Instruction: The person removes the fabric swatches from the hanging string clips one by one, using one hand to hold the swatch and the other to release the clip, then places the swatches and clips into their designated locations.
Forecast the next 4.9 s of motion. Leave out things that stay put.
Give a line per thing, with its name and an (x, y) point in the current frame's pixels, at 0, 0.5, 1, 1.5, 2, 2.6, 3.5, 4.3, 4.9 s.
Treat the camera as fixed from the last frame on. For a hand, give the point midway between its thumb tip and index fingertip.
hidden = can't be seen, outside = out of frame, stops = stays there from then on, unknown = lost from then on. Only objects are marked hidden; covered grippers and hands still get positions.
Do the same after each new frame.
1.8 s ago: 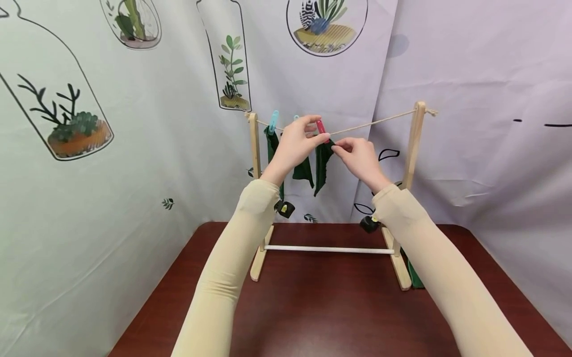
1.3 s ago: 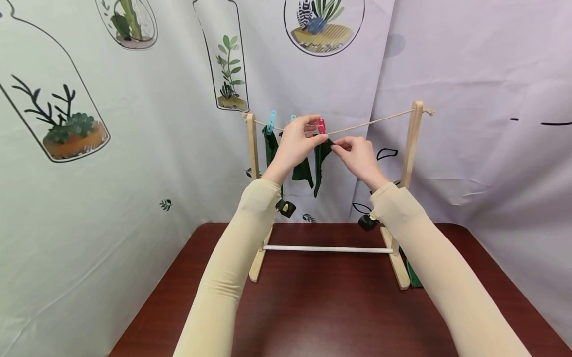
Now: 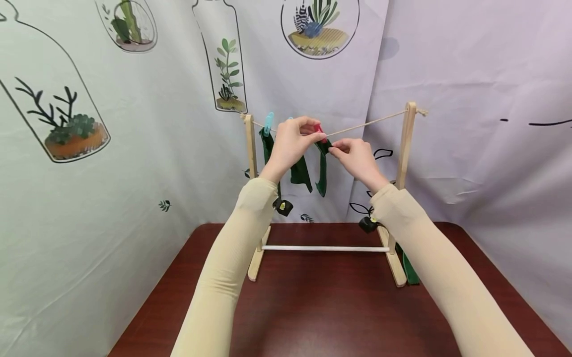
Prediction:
red clothespin: (319, 131) (317, 133) (307, 120) (269, 116) (216, 122) (191, 138) (188, 188) (196, 240) (199, 254)
green fabric swatch: (323, 167) (328, 170) (341, 173) (365, 177) (401, 175) (444, 179) (468, 204) (480, 229) (488, 246)
left hand: (320, 127) (315, 124) (304, 111) (261, 107) (205, 111) (181, 131) (183, 186) (189, 241) (192, 256)
right hand: (327, 147) (326, 147) (341, 148) (368, 150) (410, 141) (452, 148) (481, 173) unknown

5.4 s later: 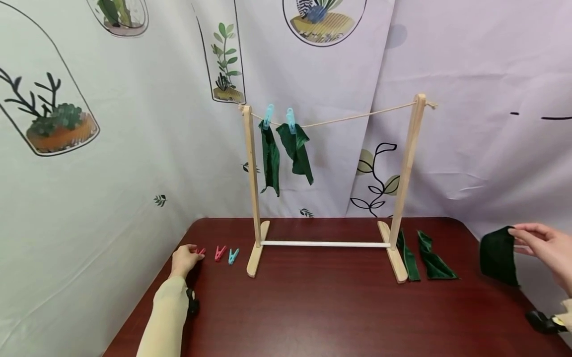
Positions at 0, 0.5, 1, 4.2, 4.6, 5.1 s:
green fabric swatch: (499, 257) (492, 259) (482, 259) hidden (482, 268) (482, 268)
left hand: (192, 254) (193, 255) (193, 255) (191, 255) (184, 241) (189, 220)
right hand: (514, 231) (507, 234) (494, 237) unknown

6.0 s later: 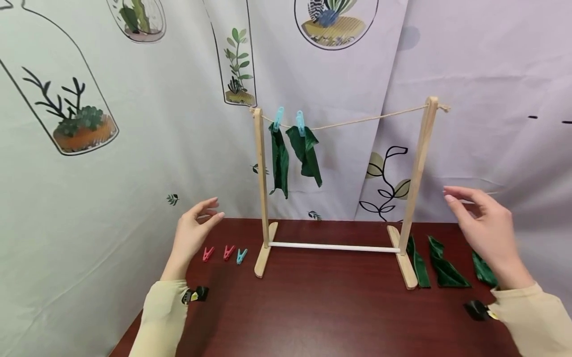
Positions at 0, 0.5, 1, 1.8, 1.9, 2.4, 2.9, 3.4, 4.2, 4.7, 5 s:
left hand: (213, 207) (220, 215) (230, 217) (248, 202) (252, 196) (273, 155) (294, 115) (302, 111) (299, 117) (301, 121) (302, 122)
right hand: (447, 194) (387, 179) (341, 165) (308, 146) (308, 145) (312, 144) (313, 144) stops

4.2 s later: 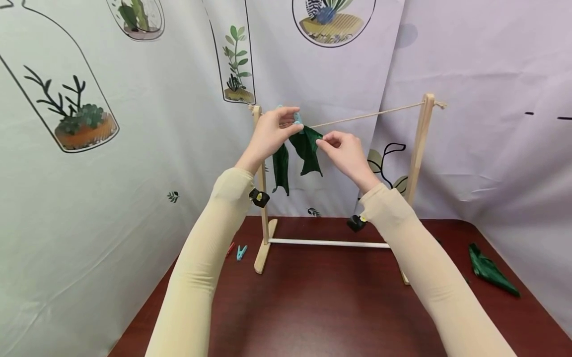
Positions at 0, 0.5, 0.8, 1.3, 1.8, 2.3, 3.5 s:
light blue clothespin: (299, 120) (300, 125) (300, 127) (300, 122) (301, 110) (300, 110) (225, 157)
green fabric swatch: (307, 150) (306, 152) (307, 153) (305, 149) (324, 168) (326, 176) (389, 186)
left hand: (297, 114) (299, 119) (300, 119) (299, 111) (298, 99) (298, 99) (222, 147)
right hand: (315, 141) (315, 141) (315, 140) (314, 141) (315, 142) (323, 149) (399, 162)

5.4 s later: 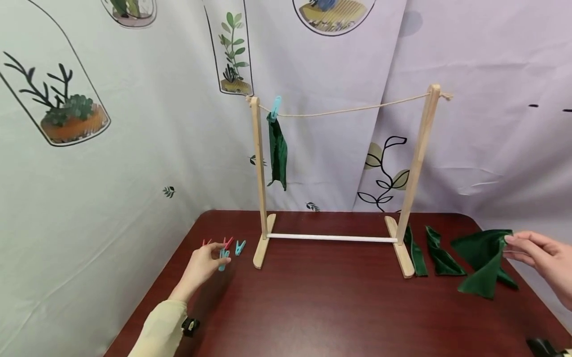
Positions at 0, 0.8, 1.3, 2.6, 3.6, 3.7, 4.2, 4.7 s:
light blue clothespin: (223, 260) (229, 269) stops
green fabric swatch: (484, 260) (472, 296) (461, 307) (452, 309) (457, 314) (457, 314) (445, 321) (445, 321)
left hand: (220, 255) (225, 267) (225, 268) (230, 266) (230, 265) (230, 265) (228, 255) (222, 229)
right hand: (509, 245) (493, 285) (460, 293) (436, 304) (435, 304) (435, 303) (435, 288) (442, 258)

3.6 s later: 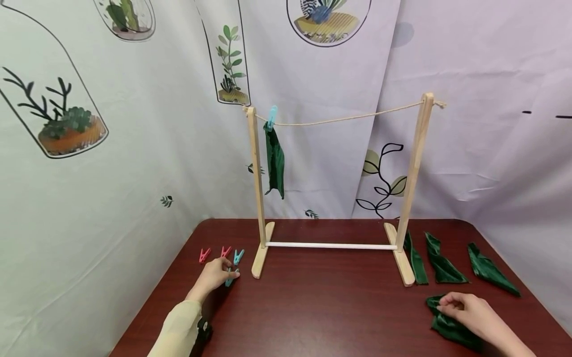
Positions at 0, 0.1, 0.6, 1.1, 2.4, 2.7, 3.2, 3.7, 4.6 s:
green fabric swatch: (452, 323) (452, 323) (439, 331) stops
left hand: (228, 274) (228, 274) (226, 264) (220, 238) (231, 154) (234, 136) (257, 118) (276, 103) (275, 105)
right hand: (436, 312) (437, 311) (436, 296) (442, 265) (368, 165) (352, 150) (323, 155) (309, 160) (296, 148)

